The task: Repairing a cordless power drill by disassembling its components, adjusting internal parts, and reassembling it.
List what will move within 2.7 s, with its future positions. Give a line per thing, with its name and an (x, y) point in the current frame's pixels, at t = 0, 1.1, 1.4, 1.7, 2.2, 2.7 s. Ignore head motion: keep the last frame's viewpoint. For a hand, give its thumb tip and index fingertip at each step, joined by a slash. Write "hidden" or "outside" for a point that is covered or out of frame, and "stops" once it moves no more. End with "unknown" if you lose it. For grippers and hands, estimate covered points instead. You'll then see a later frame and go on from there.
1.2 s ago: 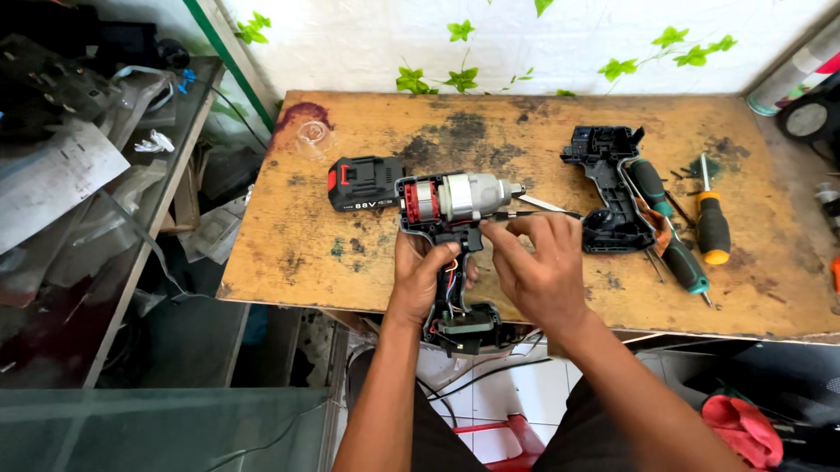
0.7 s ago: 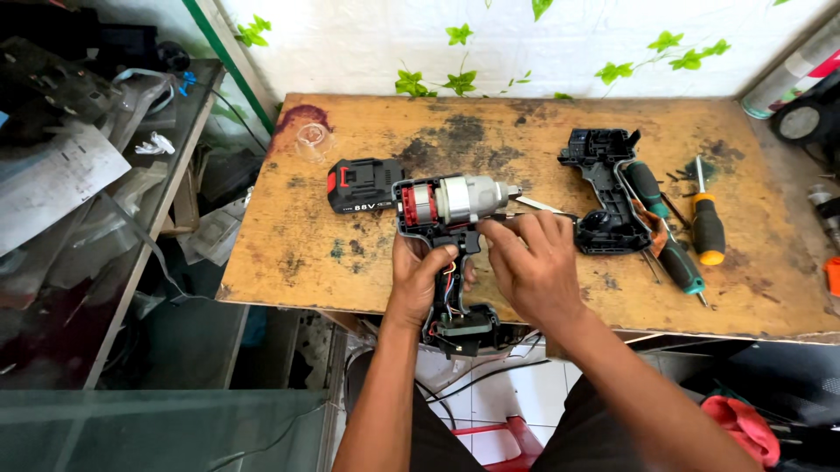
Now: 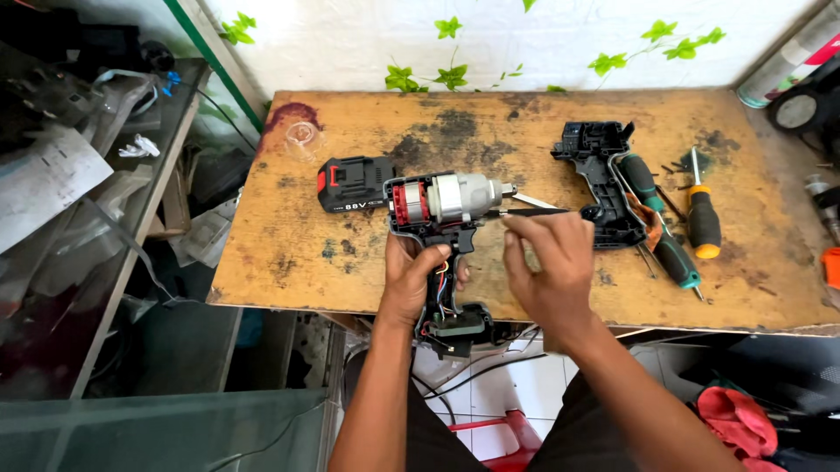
right hand: (517, 230)/(502, 220) (499, 230)/(499, 223) (493, 227)/(495, 219) (488, 229)/(482, 223) (489, 231)/(479, 233) (481, 235)/(478, 234)

